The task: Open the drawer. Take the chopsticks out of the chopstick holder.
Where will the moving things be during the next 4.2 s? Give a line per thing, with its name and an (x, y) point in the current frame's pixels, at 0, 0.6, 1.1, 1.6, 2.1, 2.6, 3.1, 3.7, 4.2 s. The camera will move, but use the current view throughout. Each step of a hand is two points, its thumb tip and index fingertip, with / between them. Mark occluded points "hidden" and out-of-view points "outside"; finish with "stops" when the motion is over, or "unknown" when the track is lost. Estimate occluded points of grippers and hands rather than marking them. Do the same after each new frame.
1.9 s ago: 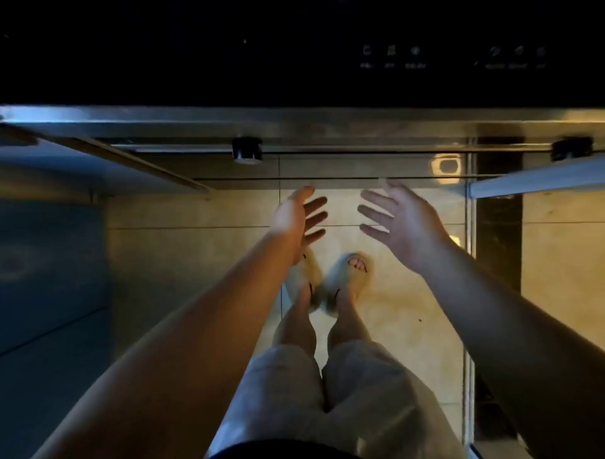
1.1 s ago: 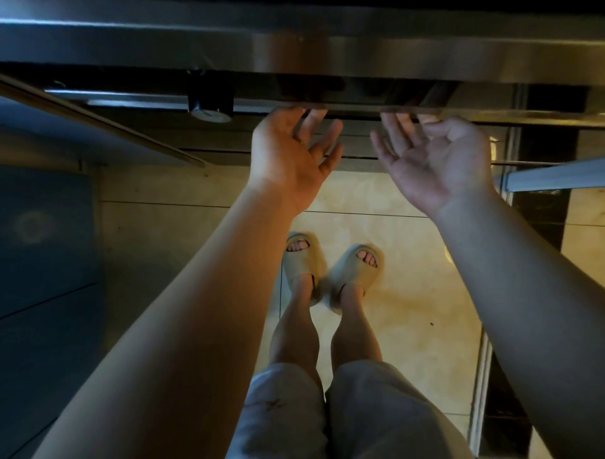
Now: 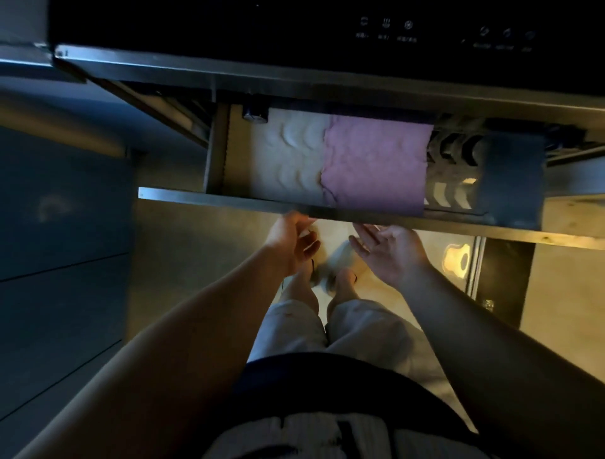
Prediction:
steel drawer with cloth liners: (373, 172) (368, 204) (379, 222) (335, 295) (335, 295) hidden hidden hidden hidden
left hand: (310, 223)/(312, 224) (299, 265)/(305, 267) (293, 302)/(290, 300) (178, 412)/(141, 390) outside outside outside outside outside
right hand: (375, 237)/(368, 216) (373, 284)/(363, 267) (344, 282)/(348, 268) (204, 399)/(154, 354) outside outside outside outside outside

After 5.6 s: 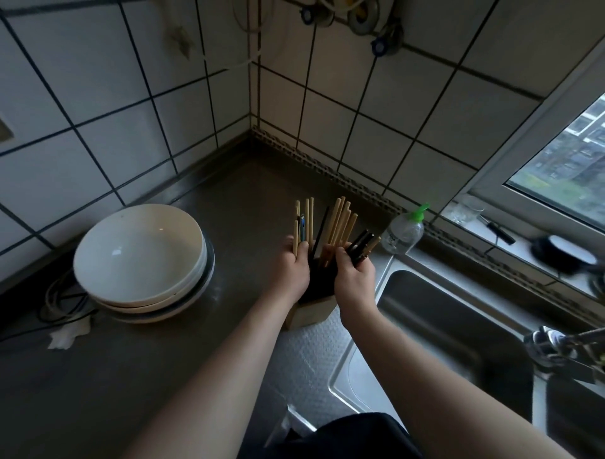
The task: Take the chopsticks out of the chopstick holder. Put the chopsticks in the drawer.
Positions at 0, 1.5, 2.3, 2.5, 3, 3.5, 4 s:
bunch of wooden and blue chopsticks: (302, 244) (294, 211) outside outside hidden hidden hidden
bunch of dark and colored chopsticks: (346, 260) (406, 247) outside hidden hidden hidden hidden
left hand: (304, 239)/(307, 245) (306, 207)/(315, 193) outside outside unknown
right hand: (341, 249)/(328, 247) (433, 213)/(418, 207) unknown

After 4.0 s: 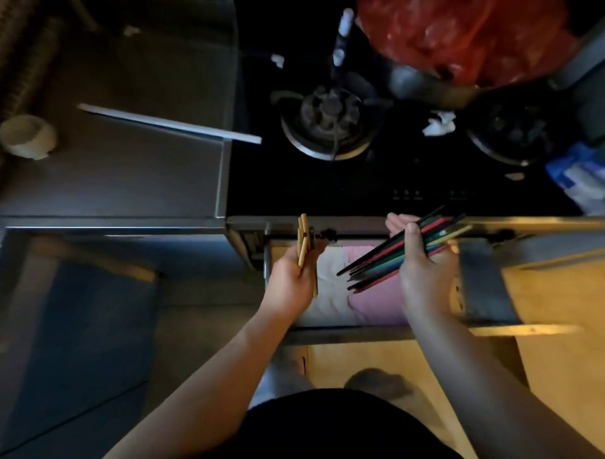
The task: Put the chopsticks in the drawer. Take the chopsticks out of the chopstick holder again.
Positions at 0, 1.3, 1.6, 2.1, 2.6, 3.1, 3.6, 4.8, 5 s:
bunch of wooden and blue chopsticks: (306, 251) (330, 283) (332, 286) (329, 281) stops
bunch of dark and colored chopsticks: (402, 252) (350, 281) (345, 283) stops
left hand: (316, 254)/(323, 244) (336, 279)/(336, 279) (337, 286)/(331, 284) (350, 304)/(333, 290) (350, 309)/(321, 284) (246, 429)/(195, 402) outside unknown
right hand: (411, 226)/(397, 220) (341, 273)/(346, 271) (350, 271)/(346, 278) (371, 277)/(368, 272) (381, 291)/(378, 253) (277, 399)/(252, 343) outside unknown

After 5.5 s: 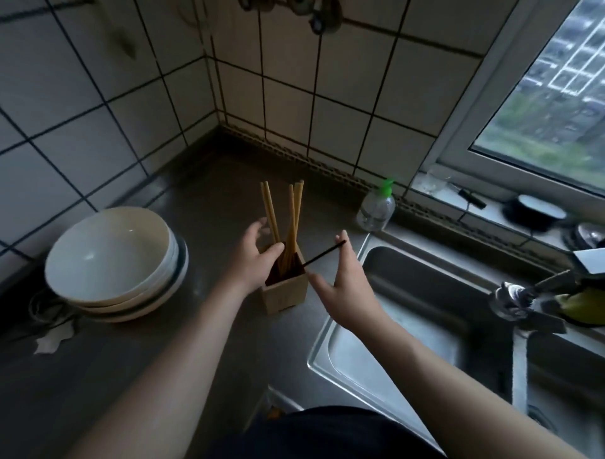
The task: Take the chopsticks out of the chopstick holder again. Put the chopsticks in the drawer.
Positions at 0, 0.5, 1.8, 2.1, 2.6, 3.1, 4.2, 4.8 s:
small bunch of wooden chopsticks: (271, 225) (274, 223) (263, 192) (337, 223) outside outside hidden hidden
bunch of wooden chopsticks with one black: (295, 227) (294, 219) (392, 214) (506, 280) outside hidden hidden hidden
left hand: (281, 240)/(266, 216) (287, 231)/(289, 221) (266, 182)/(284, 171) (348, 222)/(371, 214) outside unknown
right hand: (306, 268)/(341, 227) (279, 217)/(294, 201) (403, 173)/(374, 167) (533, 244)/(495, 223) outside unknown

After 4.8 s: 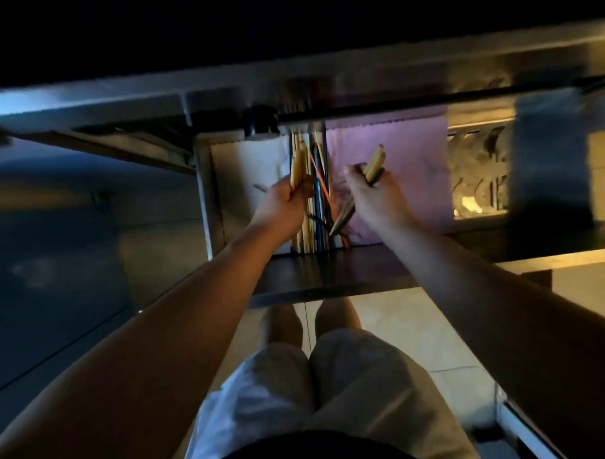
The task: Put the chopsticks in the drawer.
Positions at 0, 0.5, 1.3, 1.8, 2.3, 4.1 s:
small bunch of wooden chopsticks: (298, 185) (295, 194) (286, 191) (278, 195) (268, 197) (286, 191)
bunch of wooden chopsticks with one black: (359, 191) (338, 193) (349, 193) (349, 194) (349, 193) (376, 186)
left hand: (309, 180)/(316, 182) (305, 191)/(297, 184) (292, 189)/(289, 183) (283, 188)/(286, 193) (277, 191)/(277, 191) (291, 185)/(294, 196)
right hand: (347, 166)/(342, 190) (341, 183)/(345, 169) (357, 192)/(356, 186) (348, 182)/(350, 173) (338, 181)/(364, 155) (364, 171)/(375, 172)

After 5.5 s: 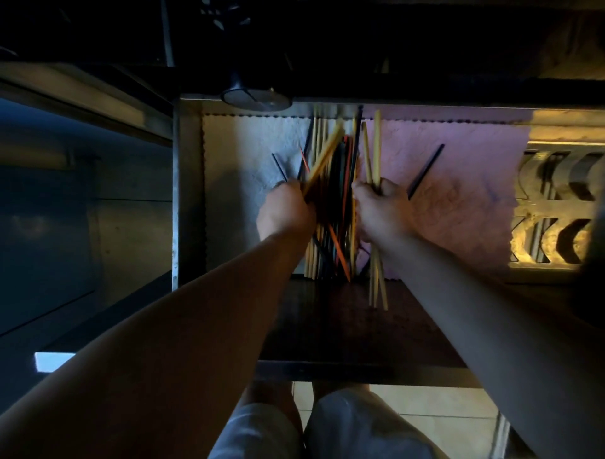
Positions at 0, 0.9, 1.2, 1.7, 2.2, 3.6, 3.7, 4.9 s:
small bunch of wooden chopsticks: (306, 194) (305, 192) (287, 195) (250, 198) (248, 202) (291, 199) (293, 197) (298, 202)
bunch of wooden chopsticks with one black: (374, 208) (374, 208) (368, 205) (344, 204) (333, 199) (367, 200) (375, 199) (382, 206)
left hand: (308, 198)/(305, 196) (317, 194)/(312, 204) (300, 187)/(309, 201) (260, 186)/(268, 192) (261, 185)/(263, 195) (301, 204)/(295, 205) (305, 197)/(295, 203) (319, 193)/(313, 202)
right hand: (354, 180)/(355, 196) (353, 189)/(356, 202) (341, 192)/(347, 202) (326, 190)/(334, 193) (317, 194)/(333, 193) (351, 183)/(352, 208) (356, 176)/(360, 207) (361, 192)/(371, 199)

